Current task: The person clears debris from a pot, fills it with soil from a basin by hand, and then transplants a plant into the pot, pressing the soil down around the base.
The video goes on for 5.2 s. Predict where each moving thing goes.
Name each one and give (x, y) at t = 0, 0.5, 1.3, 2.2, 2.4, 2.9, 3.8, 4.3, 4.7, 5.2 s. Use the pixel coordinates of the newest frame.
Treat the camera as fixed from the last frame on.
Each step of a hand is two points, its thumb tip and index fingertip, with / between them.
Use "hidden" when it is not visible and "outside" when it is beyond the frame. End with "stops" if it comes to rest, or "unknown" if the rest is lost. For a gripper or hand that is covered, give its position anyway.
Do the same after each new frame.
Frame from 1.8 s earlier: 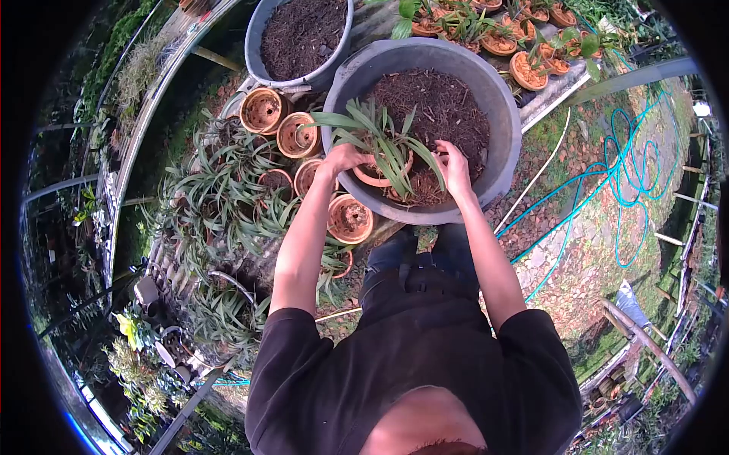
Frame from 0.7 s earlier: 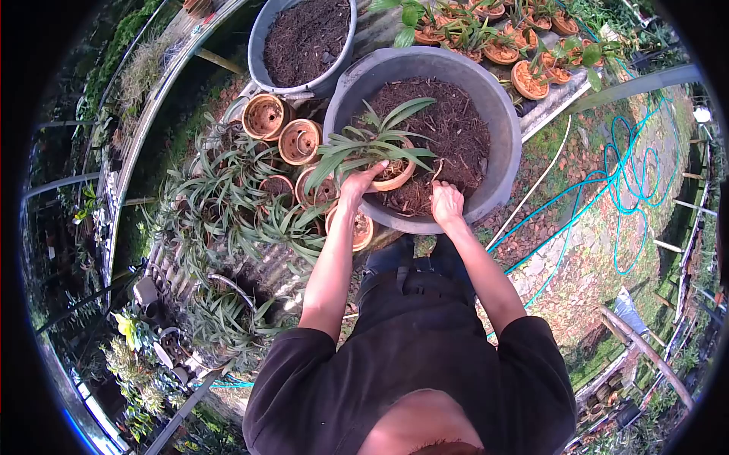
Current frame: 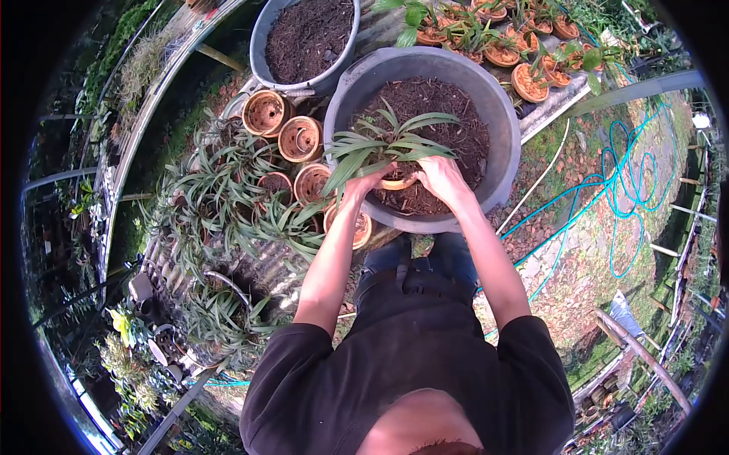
right hand: (419, 175)/(416, 159) (407, 175)/(405, 168) (397, 187)/(402, 169) (459, 150)/(468, 129) (459, 159)/(467, 143) (440, 189)/(446, 170) (451, 177)/(455, 173) (468, 145)/(469, 138) (455, 144)/(466, 131) (446, 161)/(450, 153)

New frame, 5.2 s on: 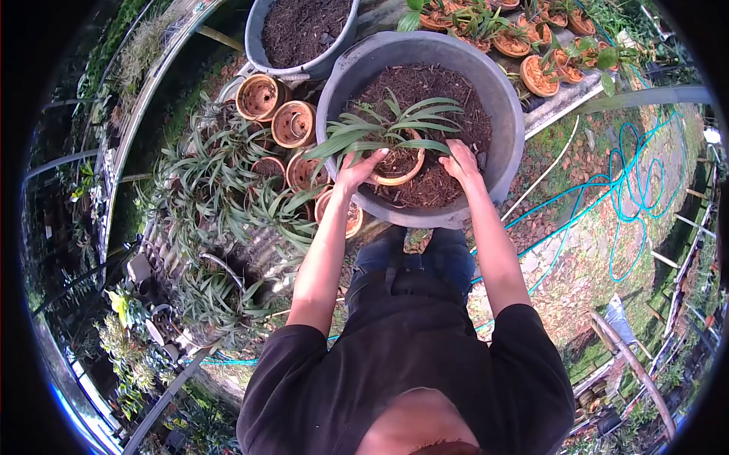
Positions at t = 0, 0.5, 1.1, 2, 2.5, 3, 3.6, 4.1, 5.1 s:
left hand: (386, 150)/(373, 141) (390, 147)/(379, 143) (388, 146)/(384, 147) (389, 143)/(380, 140) (387, 145)/(383, 143) (387, 150)/(383, 146) stops
right hand: (443, 153)/(449, 145) (417, 172)/(417, 151) (390, 190)/(390, 170) (434, 172)/(440, 161) (416, 140)/(423, 127) (398, 164)/(408, 143) (401, 167)/(415, 143) (406, 158)/(414, 132) (419, 125)/(419, 120)

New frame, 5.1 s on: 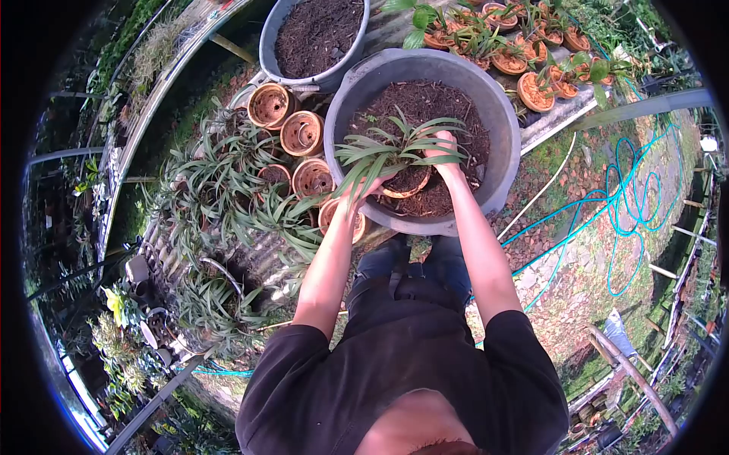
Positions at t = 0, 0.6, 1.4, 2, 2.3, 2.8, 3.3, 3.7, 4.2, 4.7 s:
terracotta pot with long-leaved green plant: (401, 166) (401, 165) (409, 170) (400, 152) (406, 151) (411, 153) (412, 158) (410, 158) (411, 155) (404, 156)
left hand: (392, 172)/(389, 160) (396, 165)/(390, 161) (395, 170)/(396, 166) (379, 150)/(386, 151) (386, 153)/(389, 150) (394, 156)/(394, 152) (406, 164)/(402, 157) (397, 156)/(396, 153) (398, 165)/(397, 154) (378, 166)/(380, 161)
right hand: (421, 136)/(422, 132) (537, 182)/(543, 177) (414, 201)/(407, 190) (432, 193)/(446, 175) (441, 194)/(442, 190) (431, 169)/(433, 153) (434, 167)/(431, 159) (406, 188)/(412, 167) (417, 188)/(419, 168) (418, 162)/(434, 150)

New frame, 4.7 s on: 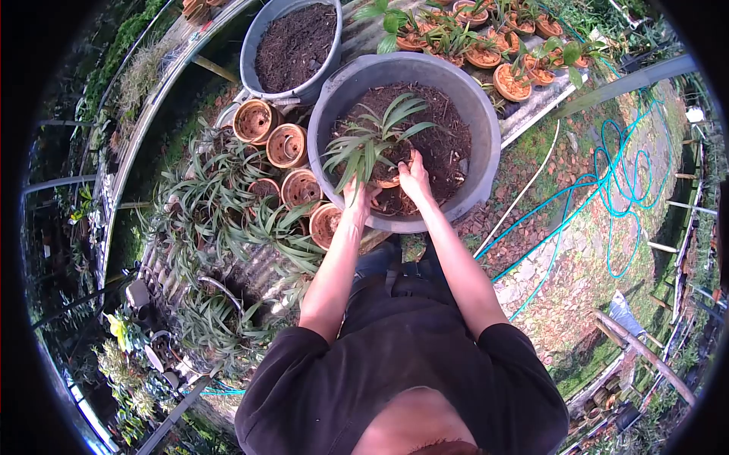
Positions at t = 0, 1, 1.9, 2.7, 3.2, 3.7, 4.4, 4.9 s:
terracotta pot with long-leaved green plant: (386, 157) (377, 169) (382, 187) (383, 182) (384, 174) (393, 169) (392, 171) (387, 185)
left hand: (362, 169)/(364, 165) (357, 170)/(360, 164) (361, 189)/(363, 182) (366, 184)/(363, 177) (373, 171)/(369, 167) (377, 170)/(374, 162) (376, 171)/(370, 163) (366, 181)/(366, 173)
right hand: (400, 162)/(415, 149) (407, 195)/(410, 191) (405, 178)/(405, 163) (400, 205)/(397, 180) (396, 188)/(405, 165) (389, 203)/(399, 183) (401, 189)/(419, 182) (418, 186)/(418, 177)

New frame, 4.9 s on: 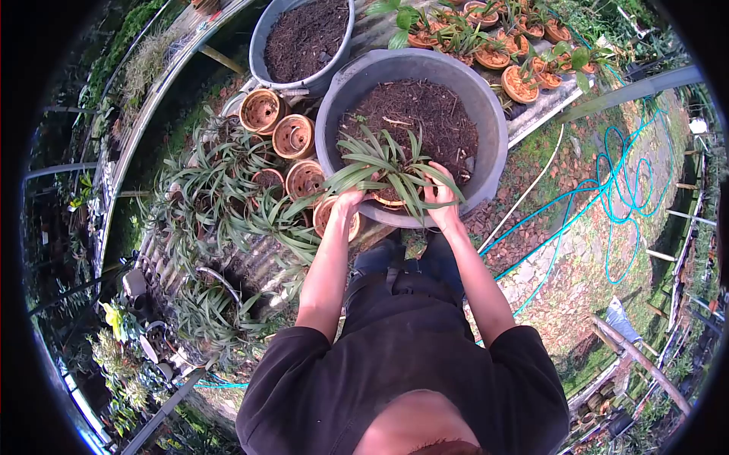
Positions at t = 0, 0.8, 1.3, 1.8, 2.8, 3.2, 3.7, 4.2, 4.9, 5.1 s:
terracotta pot with long-leaved green plant: (394, 179) (402, 181) (402, 161) (402, 168) (366, 151) (349, 157) (366, 162) (380, 152) (379, 158) (379, 158)
left hand: (373, 174)/(373, 167) (388, 189)/(384, 182) (383, 156)/(378, 141) (375, 153)/(380, 139) (324, 146)/(340, 143) (311, 150)/(332, 147) (327, 156)/(330, 148) (342, 142)/(357, 138) (345, 143)/(363, 141) (347, 142)/(364, 144)
right hand: (426, 180)/(426, 172) (413, 166)/(410, 159) (421, 167)/(420, 156) (426, 154)/(420, 148) (433, 187)/(441, 175) (428, 191)/(430, 196) (433, 191)/(434, 190) (426, 159)/(427, 147) (394, 174)/(395, 158) (394, 178)/(394, 158)

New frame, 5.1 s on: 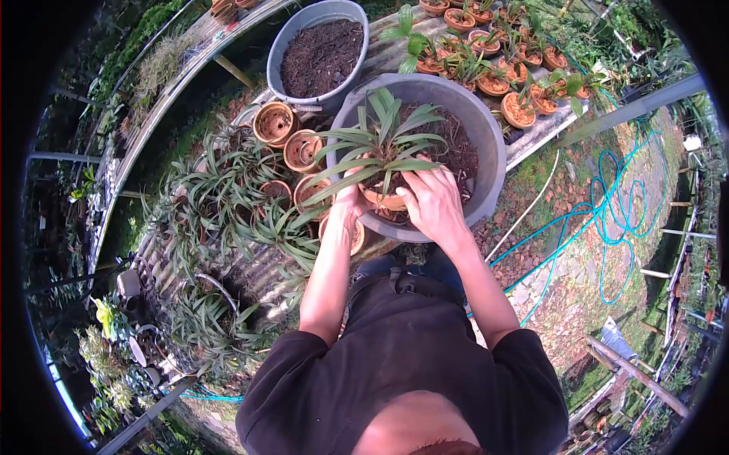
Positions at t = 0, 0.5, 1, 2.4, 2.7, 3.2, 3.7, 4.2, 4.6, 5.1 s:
terracotta pot with long-leaved green plant: (390, 173) (395, 174) (393, 175) (359, 173) (373, 181) (392, 181) (397, 172) (402, 173) stops
left hand: (361, 156)/(376, 159) (369, 157)/(382, 155) (360, 157)/(375, 159) (326, 166)/(337, 161) (334, 175)/(341, 169) (342, 195)/(349, 190) (378, 173)/(374, 171) (384, 169)/(380, 179) (383, 171)/(385, 180) (384, 176)/(393, 181)
right hand: (407, 188)/(408, 169) (417, 181)/(415, 178) (433, 164)/(430, 158) (430, 213)/(430, 216) (432, 209)/(434, 215) (445, 207)/(451, 193) (445, 200)/(445, 196) (424, 199)/(422, 197) (396, 180)/(397, 173) (403, 198)/(395, 184)

